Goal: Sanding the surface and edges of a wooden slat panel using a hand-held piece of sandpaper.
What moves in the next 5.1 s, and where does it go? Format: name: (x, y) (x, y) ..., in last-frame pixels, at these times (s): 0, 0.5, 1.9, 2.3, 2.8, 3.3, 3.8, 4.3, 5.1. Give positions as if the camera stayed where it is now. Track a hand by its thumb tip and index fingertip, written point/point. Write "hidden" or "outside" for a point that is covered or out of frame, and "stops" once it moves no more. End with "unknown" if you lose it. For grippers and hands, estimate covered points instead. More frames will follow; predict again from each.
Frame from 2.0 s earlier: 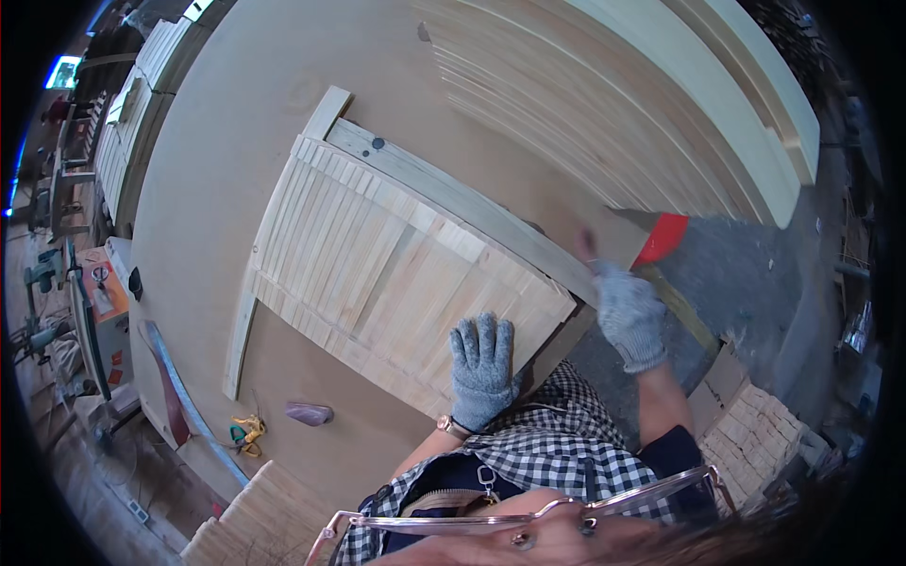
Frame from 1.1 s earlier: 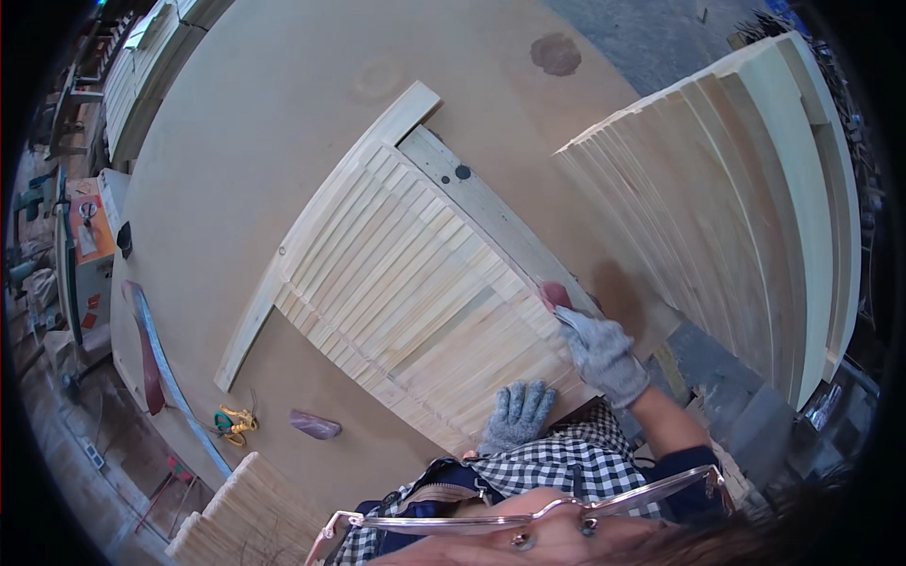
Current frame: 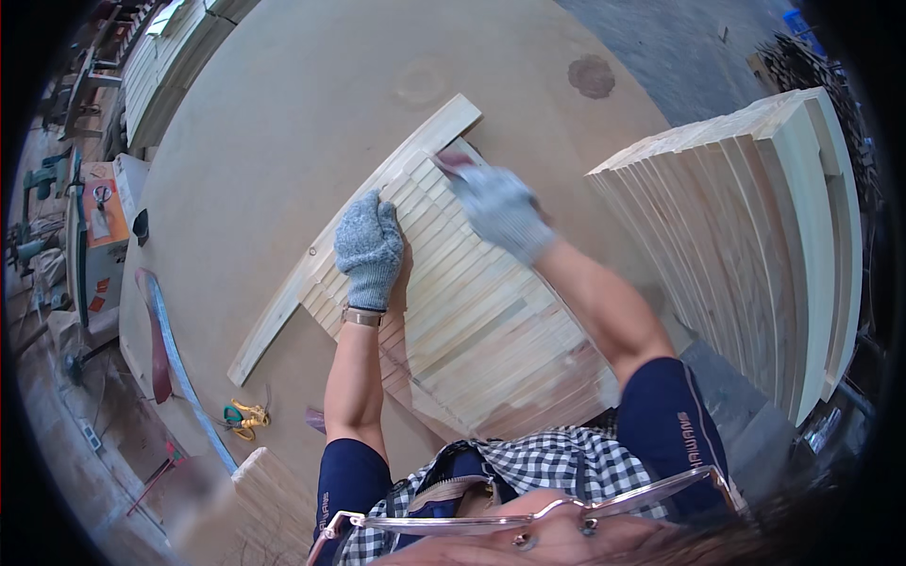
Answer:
folded maroon sandpaper strip: (454, 164) (430, 136) (554, 277) (443, 151) (571, 298) (419, 147) (597, 331) (625, 372) (629, 360)
left hand: (389, 205)/(378, 194) (392, 205)/(380, 195) (383, 208)/(369, 197) (388, 208)/(374, 196) (388, 206)/(374, 193) (377, 205)/(364, 194) (379, 199)/(364, 189) (390, 203)/(375, 195) (343, 270)/(325, 253)
right hand: (470, 197)/(457, 182) (428, 165)/(429, 161) (546, 297)/(536, 282) (441, 148)/(441, 143) (568, 302)/(560, 290) (419, 144)/(414, 136) (600, 344)/(585, 333) (624, 376)/(624, 364) (626, 358)/(628, 341)

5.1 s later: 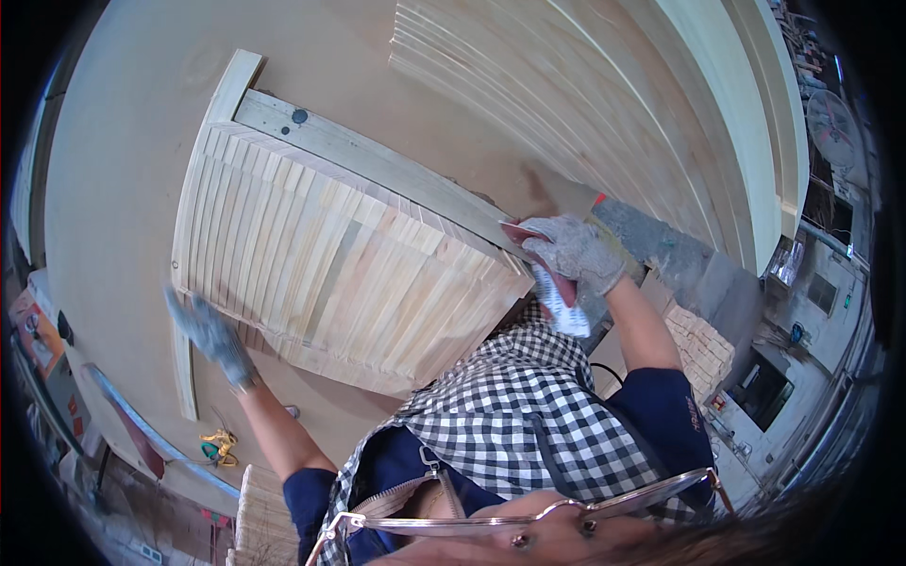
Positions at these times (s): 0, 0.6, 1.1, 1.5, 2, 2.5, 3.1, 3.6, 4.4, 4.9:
folded maroon sandpaper strip: (535, 249) (531, 259) (518, 264) (497, 262) (488, 257) (475, 251) (458, 232) (480, 238) (479, 240) (487, 237)
left hand: (190, 295)/(170, 286) (327, 375)/(290, 369) (342, 383)/(311, 374) (360, 382)/(333, 370) (370, 388)/(347, 375) (362, 390)/(343, 376) (375, 394)/(360, 381) (374, 398)/(361, 385) (380, 391)/(370, 380) (395, 392)/(385, 383)
right hand: (530, 248)/(525, 228) (531, 261)/(524, 236) (516, 262)/(508, 245) (492, 261)/(489, 248) (479, 262)/(477, 247) (472, 267)/(472, 250) (442, 263)/(443, 250) (482, 268)/(483, 254) (491, 252)/(480, 237) (485, 235)/(485, 224)

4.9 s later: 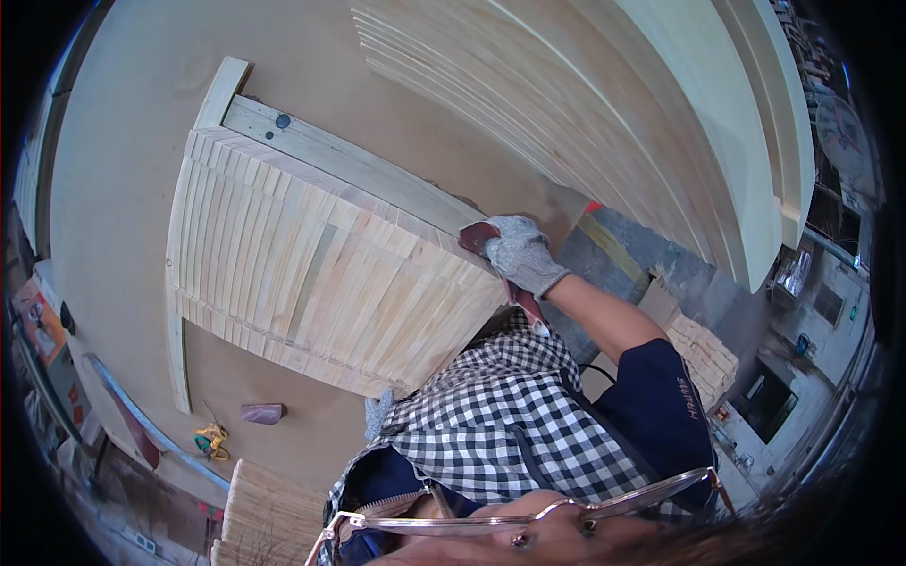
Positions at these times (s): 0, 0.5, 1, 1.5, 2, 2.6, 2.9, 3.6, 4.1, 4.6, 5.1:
folded maroon sandpaper strip: (484, 243) (439, 210) (355, 170) (223, 190) (436, 243) (352, 188) (361, 190) (369, 189) (375, 212) (334, 168) (327, 156)
left hand: (395, 395)/(386, 386) (387, 387)/(378, 380) (393, 386)/(374, 371) (435, 345)/(375, 353) (422, 321)/(369, 319) (447, 294)/(413, 262) (450, 300)/(414, 269) (440, 294)/(407, 264) (447, 315)/(415, 279) stops
right hand: (482, 241)/(483, 230) (430, 212)/(431, 202) (357, 178)/(355, 167) (224, 192)/(226, 182) (449, 255)/(424, 227) (363, 201)/(341, 182) (365, 190)/(352, 178) (363, 186)/(355, 171) (368, 205)/(356, 192) (346, 178)/(337, 159) (328, 158)/(324, 139)

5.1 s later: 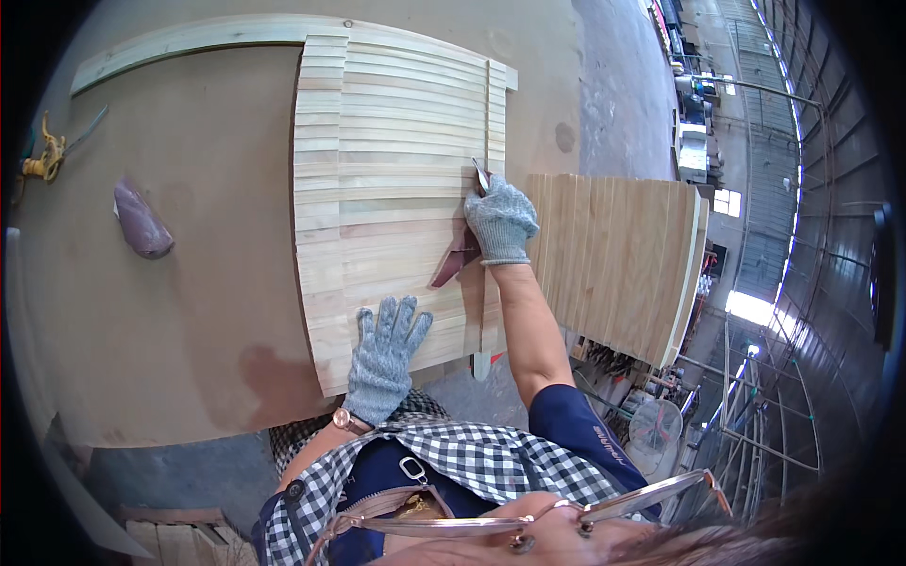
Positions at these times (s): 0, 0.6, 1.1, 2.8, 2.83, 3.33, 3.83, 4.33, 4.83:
folded maroon sandpaper strip: (476, 201) (473, 241) (467, 259) (446, 306) (446, 316) (445, 322) (447, 309) (448, 283) (436, 270)
left hand: (401, 363)/(426, 316) (396, 360)/(421, 312) (397, 359)/(423, 312) (389, 339)/(411, 295) (388, 339)/(410, 295) (387, 342)/(409, 297) (386, 342)/(409, 297) (385, 335)/(408, 292) (379, 319)/(401, 273)
right hand: (478, 203)/(488, 194) (474, 232)/(483, 239) (471, 246)/(479, 246) (452, 324)/(460, 298) (450, 333)/(459, 305) (448, 335)/(459, 306) (443, 324)/(460, 297) (441, 305)/(455, 284) (434, 292)/(449, 272)

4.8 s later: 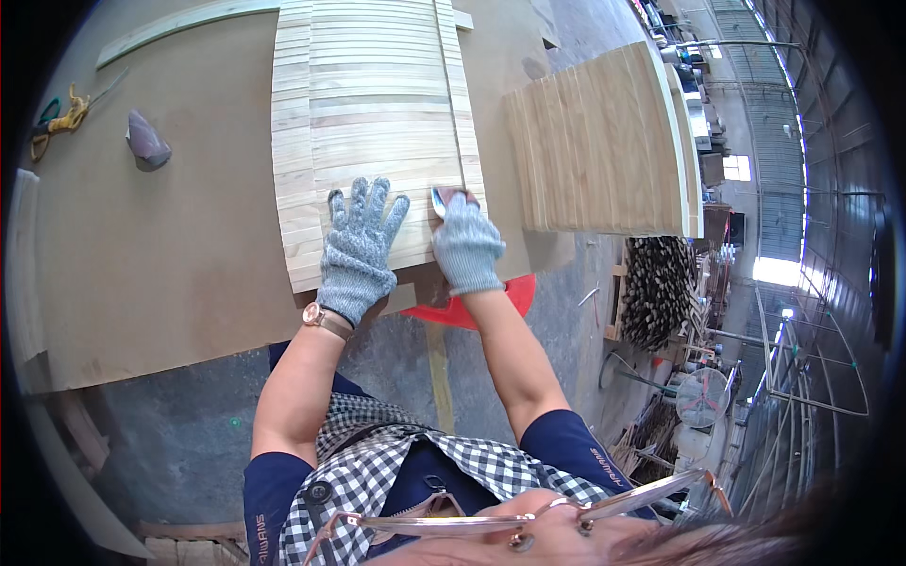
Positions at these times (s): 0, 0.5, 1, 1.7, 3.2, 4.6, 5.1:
folded maroon sandpaper strip: (447, 202) (445, 226) (451, 233) (458, 243) (488, 287) (507, 301) (479, 267)
left hand: (383, 261)/(404, 198) (379, 255)/(398, 190) (382, 254)/(401, 191) (381, 250)/(403, 187) (425, 278)/(441, 221) (503, 304)/(508, 281) (450, 319)/(460, 277)
right hand: (447, 228)/(463, 205) (445, 231)/(457, 215) (451, 249)/(462, 227) (457, 266)/(467, 239) (498, 257)/(493, 244) (504, 282)/(503, 268) (482, 265)/(486, 262)

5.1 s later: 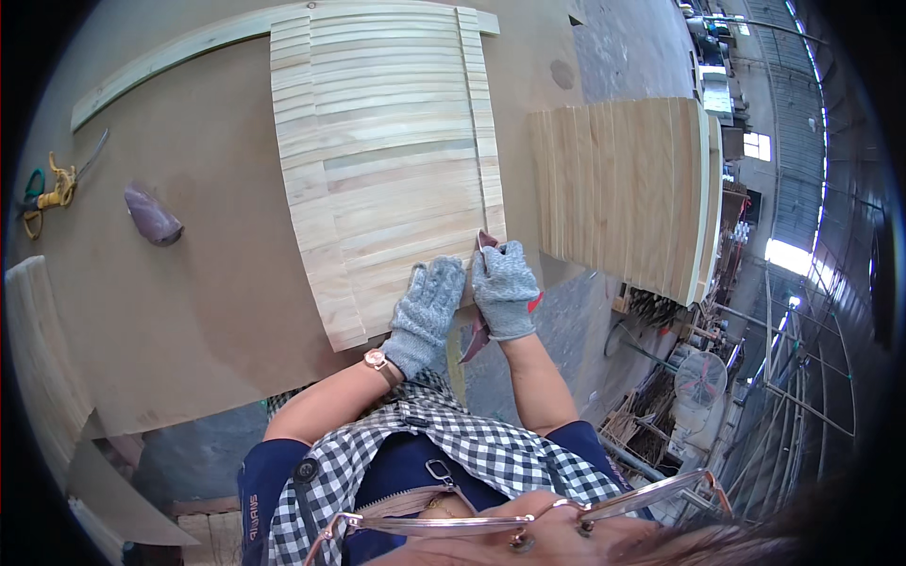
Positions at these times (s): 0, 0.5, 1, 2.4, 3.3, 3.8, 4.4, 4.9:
folded maroon sandpaper strip: (483, 263) (489, 259) (487, 263) (489, 220) (488, 208) (485, 205) (488, 174) (487, 136)
left hand: (453, 312)/(464, 273) (458, 317)/(472, 277) (462, 323)/(469, 283) (469, 337)/(483, 305) (477, 349)/(480, 313) (473, 351)/(478, 315) (480, 331)/(489, 295) (489, 339)/(500, 305)
right hand: (486, 261)/(489, 258) (493, 255)/(496, 245) (488, 260)/(490, 233) (492, 197)/(501, 198) (496, 191)/(502, 194) (493, 181)/(497, 172) (492, 142)/(500, 131) (494, 100)/(501, 99)

